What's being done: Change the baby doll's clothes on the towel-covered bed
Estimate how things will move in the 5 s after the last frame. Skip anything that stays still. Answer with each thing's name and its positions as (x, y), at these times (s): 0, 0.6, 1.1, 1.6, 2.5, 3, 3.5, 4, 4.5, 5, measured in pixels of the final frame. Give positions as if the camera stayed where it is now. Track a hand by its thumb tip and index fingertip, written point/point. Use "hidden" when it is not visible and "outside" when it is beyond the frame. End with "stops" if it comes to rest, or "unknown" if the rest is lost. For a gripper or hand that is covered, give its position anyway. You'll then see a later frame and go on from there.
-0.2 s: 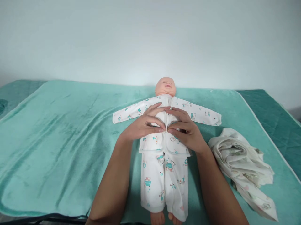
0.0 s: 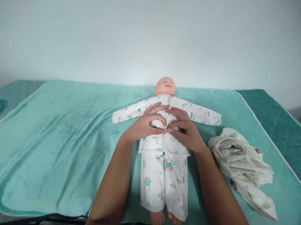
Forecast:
baby doll in printed pants: (165, 142) (165, 142) (165, 142) (165, 142) (165, 142) (165, 142) (166, 140) (173, 140) (177, 141) (172, 142)
white baby shirt with teal print: (166, 120) (167, 117) (166, 117) (164, 117) (165, 117) (163, 117) (165, 118) (150, 124) (150, 125) (150, 128)
left hand: (166, 132)/(166, 129) (151, 112)/(149, 114) (153, 107)/(151, 105) (131, 104)/(129, 108) (141, 112)/(149, 99) (139, 109)/(140, 99) (136, 105)/(138, 105) (129, 109)/(131, 104) (130, 113)/(130, 106) (138, 112)/(141, 107)
right hand: (167, 130)/(167, 131) (189, 117)/(190, 119) (183, 113)/(187, 106) (184, 105)/(183, 105) (184, 111)/(179, 101) (173, 109)/(167, 99) (142, 108)/(142, 106) (151, 107)/(151, 103) (154, 104)/(155, 99) (145, 111)/(146, 107)

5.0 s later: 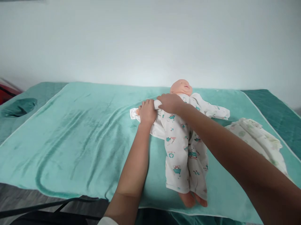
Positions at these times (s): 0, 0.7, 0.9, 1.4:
white baby shirt with teal print: (163, 122) (179, 115) (180, 115) (195, 114)
left hand: (152, 108)/(154, 103) (149, 109)/(151, 102) (151, 111)/(153, 100) (201, 107)/(199, 107)
right hand: (159, 106)/(159, 103) (198, 105)/(192, 99) (204, 105)/(199, 98) (202, 102)/(199, 102)

